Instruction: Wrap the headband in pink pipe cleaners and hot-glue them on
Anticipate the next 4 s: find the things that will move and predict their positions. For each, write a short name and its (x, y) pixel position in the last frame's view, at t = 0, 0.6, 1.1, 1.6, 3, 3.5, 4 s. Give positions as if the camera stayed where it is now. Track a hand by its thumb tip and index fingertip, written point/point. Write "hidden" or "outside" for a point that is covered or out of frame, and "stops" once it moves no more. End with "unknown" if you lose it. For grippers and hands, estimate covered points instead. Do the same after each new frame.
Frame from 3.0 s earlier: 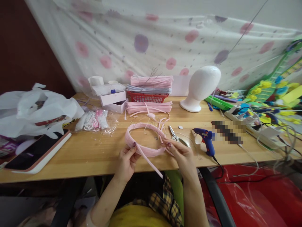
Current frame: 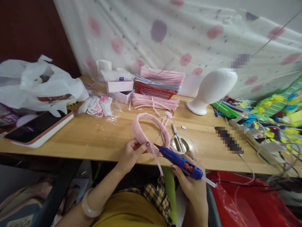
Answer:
blue hot glue gun: (180, 163) (185, 162) (197, 164) (193, 163) (208, 151) (215, 140) (215, 140)
left hand: (148, 144)/(148, 145) (148, 143)/(147, 144) (145, 139)/(142, 139) stops
right hand: (171, 162)/(175, 168) (175, 161)/(177, 164) (195, 168)/(186, 168) (189, 168)/(185, 170) (200, 146)/(195, 151) (217, 143)/(214, 148) (170, 160)/(167, 165)

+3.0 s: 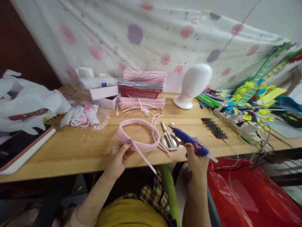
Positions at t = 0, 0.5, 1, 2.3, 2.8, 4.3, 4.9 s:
blue hot glue gun: (191, 143) (197, 131) stops
left hand: (132, 142)/(130, 143) (132, 141)/(129, 142) (132, 141)/(130, 141) (127, 140)/(125, 139) (130, 139)/(128, 138) (133, 144)/(134, 140) (132, 144)/(133, 143)
right hand: (185, 140)/(182, 144) (200, 134)/(199, 139) (158, 158)/(157, 163) (159, 144)/(160, 147) (158, 143)/(161, 146) (152, 149)/(156, 152) (151, 149)/(156, 153)

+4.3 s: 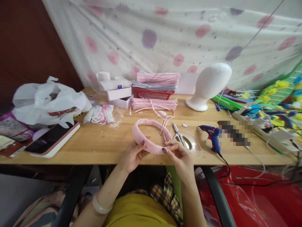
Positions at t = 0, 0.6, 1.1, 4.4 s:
pink pipe-cleaner headband: (152, 136) (151, 137) (151, 135) (152, 130)
left hand: (146, 142)/(147, 139) (146, 142)/(145, 142) (148, 140)/(147, 142) (132, 148)/(139, 142)
right hand: (165, 149)/(168, 152) (164, 148)/(168, 153) (162, 147)/(165, 151) (158, 142)/(160, 146)

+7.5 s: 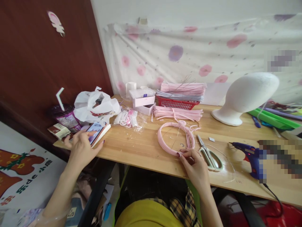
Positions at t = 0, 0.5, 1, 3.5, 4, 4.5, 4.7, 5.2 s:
left hand: (101, 141)/(94, 133) (94, 143)/(87, 137) (92, 142)/(86, 138) (89, 142)/(79, 133) unknown

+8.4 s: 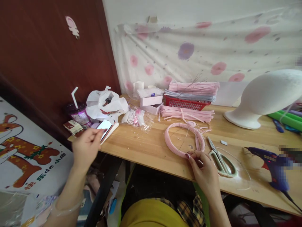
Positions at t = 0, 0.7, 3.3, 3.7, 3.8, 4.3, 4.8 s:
smartphone in pink case: (101, 130) (102, 131) (118, 137) (117, 137) (117, 137) (119, 135) (121, 134)
left hand: (104, 133)/(103, 134) (107, 136)/(90, 126) (125, 146)/(114, 126) (120, 144)/(110, 126) (119, 143)/(109, 125) (124, 141)/(114, 123) (127, 139)/(118, 119)

